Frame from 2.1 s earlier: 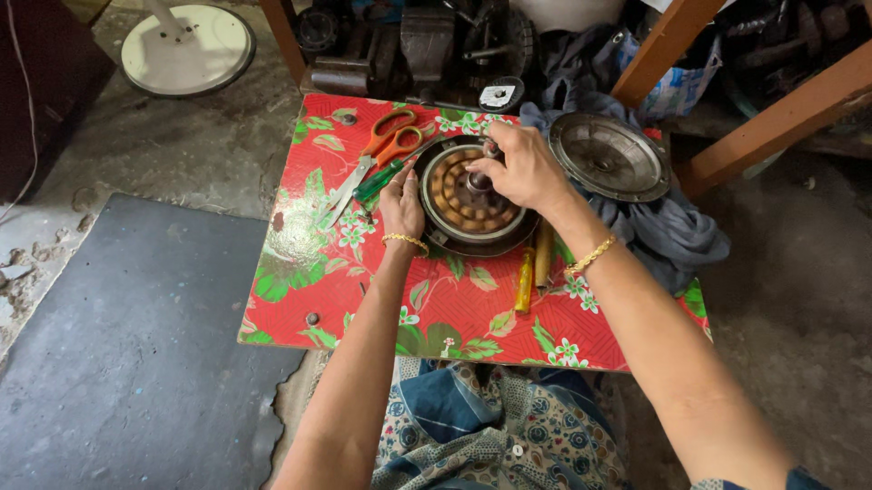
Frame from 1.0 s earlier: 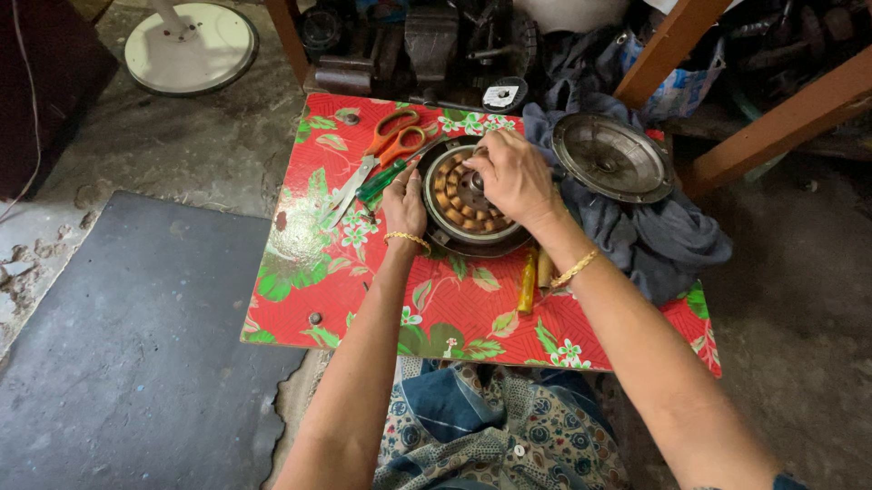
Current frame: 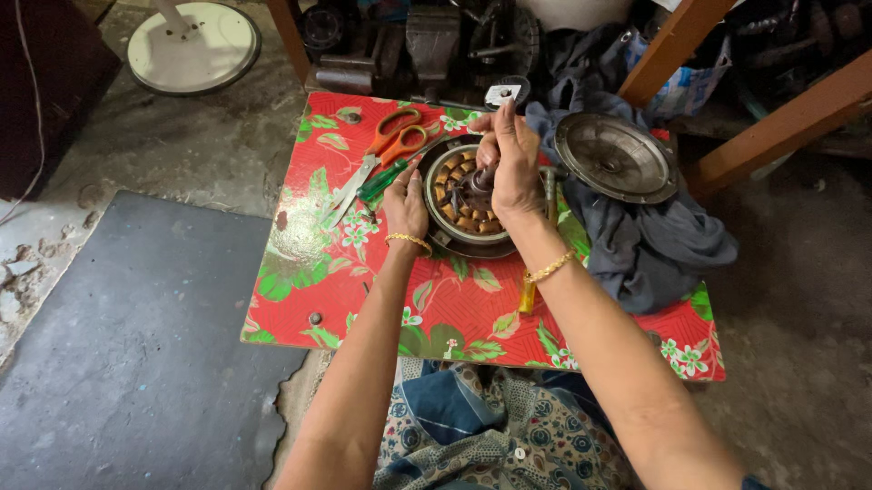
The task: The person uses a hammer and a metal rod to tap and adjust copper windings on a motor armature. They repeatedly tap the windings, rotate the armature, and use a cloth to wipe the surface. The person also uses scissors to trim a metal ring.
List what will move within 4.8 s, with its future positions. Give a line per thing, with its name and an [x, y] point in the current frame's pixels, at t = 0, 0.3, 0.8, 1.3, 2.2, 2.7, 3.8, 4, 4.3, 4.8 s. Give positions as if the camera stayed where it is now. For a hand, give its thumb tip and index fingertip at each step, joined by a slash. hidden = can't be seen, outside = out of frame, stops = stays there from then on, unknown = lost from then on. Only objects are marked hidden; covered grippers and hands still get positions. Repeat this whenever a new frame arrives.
right hand: [512, 104]/[477, 129] [517, 89]/[468, 138] [529, 93]/[488, 120] [519, 91]/[477, 133] [533, 104]/[490, 128] [525, 107]/[481, 146] [560, 169]/[547, 159] [563, 186]/[558, 170] [553, 190]/[542, 185] [549, 190]/[535, 190]

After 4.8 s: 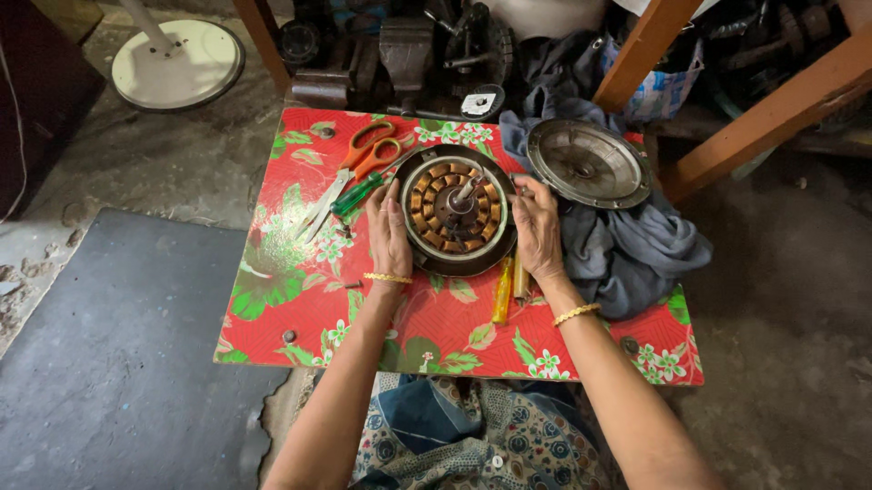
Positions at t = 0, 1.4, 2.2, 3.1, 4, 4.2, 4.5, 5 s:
left hand: [392, 204]/[395, 181] [401, 211]/[399, 192] [397, 209]/[392, 197] [393, 210]/[395, 199] [395, 208]/[393, 196] stops

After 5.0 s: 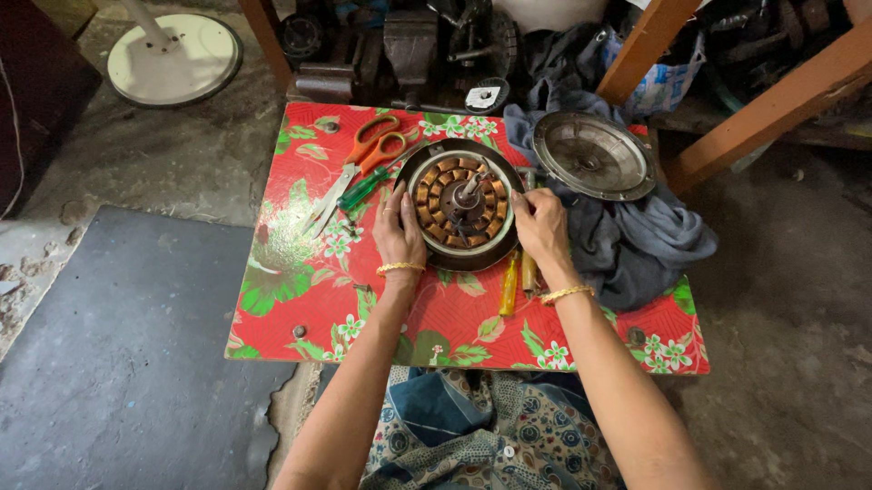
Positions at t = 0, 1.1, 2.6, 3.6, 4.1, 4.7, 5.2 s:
silver metal rotor ring: [461, 203] [457, 204] [464, 192] [469, 178] [474, 197] stops
left hand: [405, 198]/[400, 183] [465, 262]/[391, 174] [468, 260]/[394, 179] [412, 195]/[395, 137] [425, 200]/[423, 162] [425, 189]/[421, 155] [425, 196]/[419, 164]
right hand: [515, 194]/[520, 199] [510, 183]/[515, 188] [511, 175]/[517, 174] [537, 237]/[520, 220] [525, 243]/[515, 233] [524, 228]/[516, 220] [522, 232]/[515, 224]

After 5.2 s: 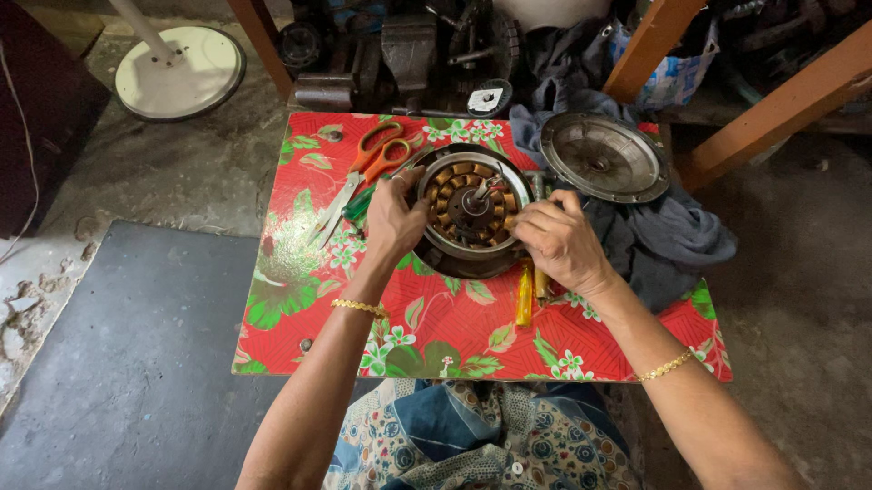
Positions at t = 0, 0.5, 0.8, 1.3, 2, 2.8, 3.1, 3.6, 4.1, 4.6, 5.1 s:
left hand: [422, 204]/[416, 171] [422, 205]/[415, 167] [419, 214]/[415, 173] [473, 270]/[414, 166] [480, 268]/[408, 173] stops
right hand: [523, 238]/[514, 231] [523, 244]/[513, 238] [532, 242]/[518, 212] [520, 199]/[524, 195] [520, 193]/[526, 197] [518, 186]/[522, 193] [516, 177]/[527, 190] [517, 175]/[523, 183] [518, 178]/[527, 193] [516, 178]/[528, 195] [520, 185]/[522, 191]

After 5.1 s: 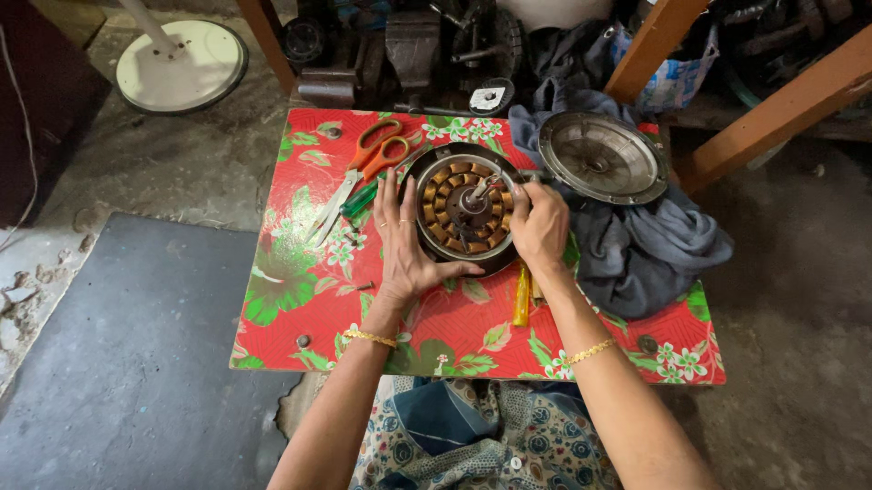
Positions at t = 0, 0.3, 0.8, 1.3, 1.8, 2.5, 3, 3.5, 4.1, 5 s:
hammer with wooden handle: [537, 283] [537, 283] [537, 283] [537, 283] [537, 283] [537, 283] [539, 242] [517, 247] [487, 226] [532, 260]
left hand: [480, 269]/[408, 179] [473, 272]/[409, 179] [445, 231]/[391, 177] [413, 203]/[397, 178] [408, 197]/[400, 174] [404, 198]/[395, 189] [395, 204]/[395, 185] [406, 199]/[394, 182] stops
right hand: [518, 188]/[520, 193] [525, 203]/[525, 189] [508, 216]/[522, 188] [488, 259]/[524, 190] [487, 262]/[523, 195] [505, 248]/[540, 207] [536, 243]/[538, 247] [526, 250]/[523, 211] [512, 233]/[510, 187] [544, 271]/[558, 228]

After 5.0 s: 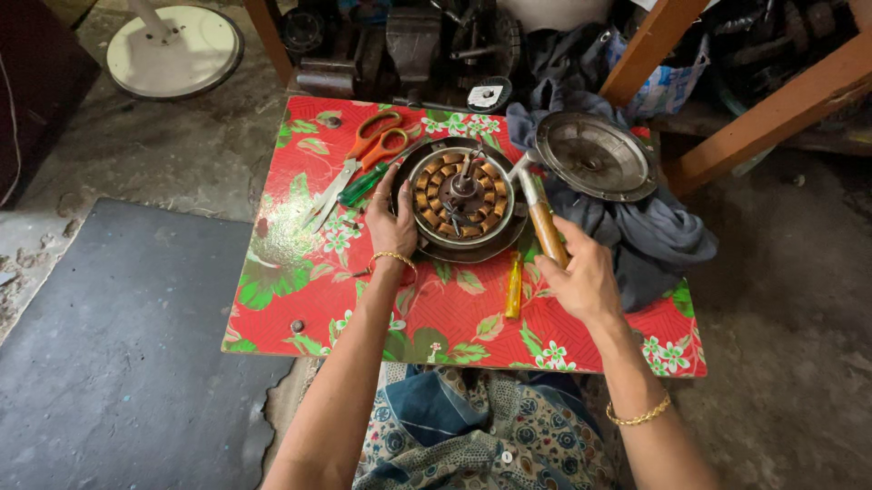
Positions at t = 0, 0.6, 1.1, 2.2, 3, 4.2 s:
hammer with wooden handle: [541, 218] [542, 229] [509, 288] [437, 216] [464, 208] [541, 229]
right hand: [539, 257]/[554, 217] [546, 276]/[561, 231] [524, 328]/[529, 279] [452, 262]/[459, 217] [477, 257]/[495, 216] [485, 209]/[503, 163]

